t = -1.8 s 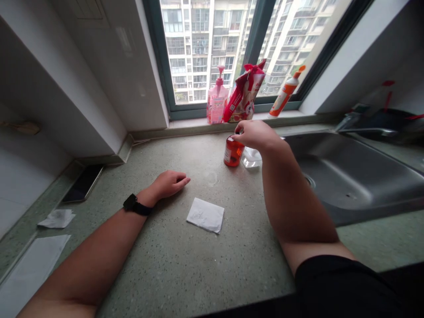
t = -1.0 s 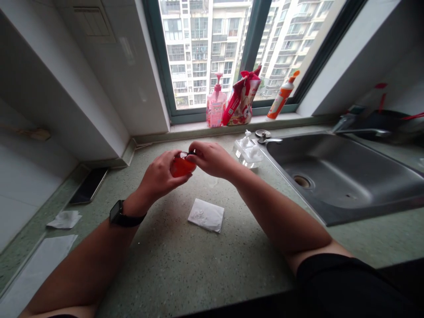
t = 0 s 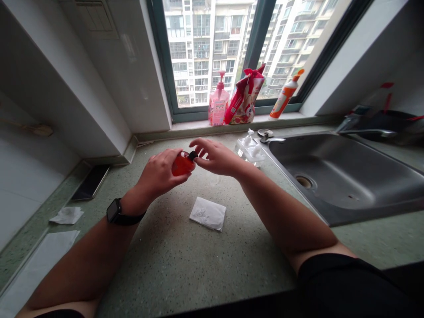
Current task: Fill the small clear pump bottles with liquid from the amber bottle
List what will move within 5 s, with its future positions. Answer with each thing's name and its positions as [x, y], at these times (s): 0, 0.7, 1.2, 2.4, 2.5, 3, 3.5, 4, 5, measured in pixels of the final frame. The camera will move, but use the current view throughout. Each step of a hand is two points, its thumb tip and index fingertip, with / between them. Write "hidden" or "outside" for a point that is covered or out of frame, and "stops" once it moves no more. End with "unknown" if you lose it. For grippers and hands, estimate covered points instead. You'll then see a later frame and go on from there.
amber bottle: [184, 165] [183, 166] [181, 171] [169, 168] stops
black bottle cap: [193, 155] [191, 156] [189, 156] [222, 168] stops
clear square bottle: [253, 155] [253, 155] [253, 155] [253, 155] [253, 155] [253, 155] [253, 154] [240, 160] [180, 200]
white pump head with tube: [257, 140] [257, 140] [257, 140] [257, 140] [257, 140] [257, 140] [258, 143] [239, 148] [191, 190]
left hand: [189, 174]/[186, 152] [190, 175]/[187, 156] [189, 175]/[189, 156] [172, 155]/[166, 135] [171, 155]/[169, 139] [177, 159]/[178, 144] [179, 161]/[182, 152] [197, 177]/[194, 154] [200, 206]/[186, 183]
right hand: [193, 160]/[190, 151] [194, 160]/[192, 159] [192, 157]/[182, 159] [226, 169]/[217, 163] [228, 171]/[218, 165] [248, 136]/[252, 134] [253, 155]/[256, 154] [233, 157]/[240, 153] [187, 195]/[192, 185]

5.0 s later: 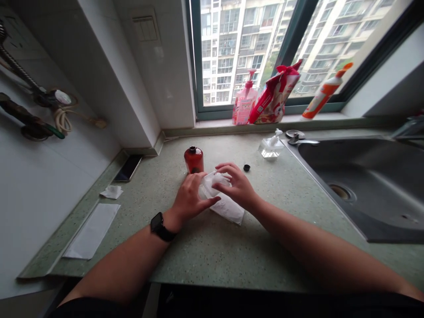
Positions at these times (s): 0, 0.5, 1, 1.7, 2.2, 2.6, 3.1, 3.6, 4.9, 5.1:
white pump head with tube: [219, 179] [222, 183] [217, 181] [216, 179] [221, 180] [220, 180] [220, 177] [227, 176] [243, 170] [242, 173]
right hand: [211, 186]/[215, 178] [214, 190]/[215, 182] [223, 177]/[226, 162] [228, 174]/[231, 164] [216, 186]/[217, 173] [216, 190]/[215, 178] [221, 183]/[220, 175] [221, 180]/[220, 174] [240, 176]/[240, 171] [241, 178]/[241, 174]

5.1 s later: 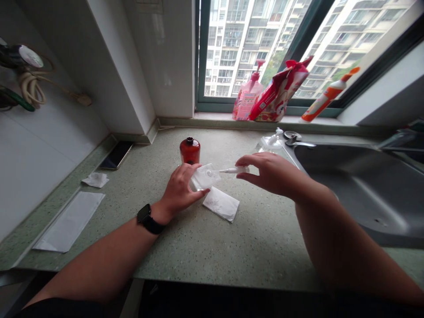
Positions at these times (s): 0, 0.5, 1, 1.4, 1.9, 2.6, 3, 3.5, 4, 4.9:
amber bottle: [190, 151] [190, 151] [190, 151] [190, 151] [190, 151] [190, 151] [190, 151] [190, 151] [207, 150] [212, 159]
clear square bottle: [205, 178] [205, 177] [205, 177] [205, 178] [206, 178] [208, 176] [210, 178] [221, 161] [237, 149] [239, 151]
white pump head with tube: [240, 170] [252, 160] [265, 165] [264, 166] [262, 169] [261, 169] [261, 169] [261, 169] [261, 169] hidden
left hand: [209, 189]/[203, 167] [209, 189]/[203, 167] [208, 189]/[203, 168] [208, 189]/[203, 168] [209, 189]/[203, 168] [212, 191]/[203, 166] [214, 196]/[205, 167] [190, 156]/[174, 139] [210, 161]/[199, 141] [219, 171]/[210, 147]
right hand: [238, 175]/[239, 170] [246, 165]/[245, 161] [262, 170]/[266, 171] [261, 169]/[261, 169] [261, 169]/[261, 165] [214, 191]/[209, 167] [214, 194]/[209, 168] [220, 173]/[223, 156] [232, 159]/[243, 143] [237, 159]/[245, 141]

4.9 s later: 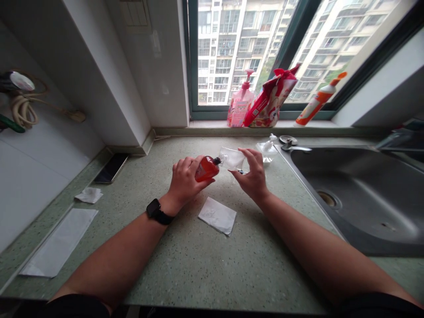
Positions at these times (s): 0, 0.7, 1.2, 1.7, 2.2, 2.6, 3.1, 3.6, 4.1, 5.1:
amber bottle: [205, 170] [204, 171] [204, 171] [205, 170] [205, 170] [205, 169] [205, 169] [203, 168] [197, 163] [200, 166]
clear square bottle: [233, 160] [233, 160] [233, 159] [233, 157] [233, 155] [232, 154] [232, 153] [230, 150] [223, 143] [222, 145]
left hand: [214, 181]/[203, 157] [215, 181]/[204, 158] [216, 181]/[204, 158] [216, 180]/[205, 157] [217, 180]/[205, 157] [216, 181]/[205, 157] [217, 180]/[205, 157] [216, 178]/[203, 156] [212, 172]/[197, 151] [212, 174]/[198, 155]
right hand: [231, 168]/[238, 149] [235, 168]/[236, 150] [236, 167]/[236, 148] [238, 165]/[237, 145] [240, 164]/[237, 143] [239, 165]/[236, 143] [239, 163]/[235, 141] [239, 159]/[232, 139] [233, 150]/[223, 131] [234, 152]/[219, 134]

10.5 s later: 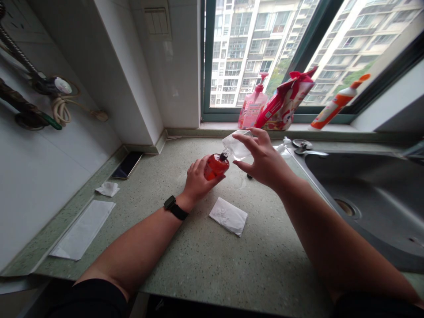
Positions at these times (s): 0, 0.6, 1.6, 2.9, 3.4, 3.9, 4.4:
right hand: [237, 162]/[233, 138] [236, 161]/[232, 137] [236, 160]/[231, 134] [237, 159]/[235, 126] [236, 159]/[236, 124] [236, 159]/[239, 121] [235, 159]/[241, 124]

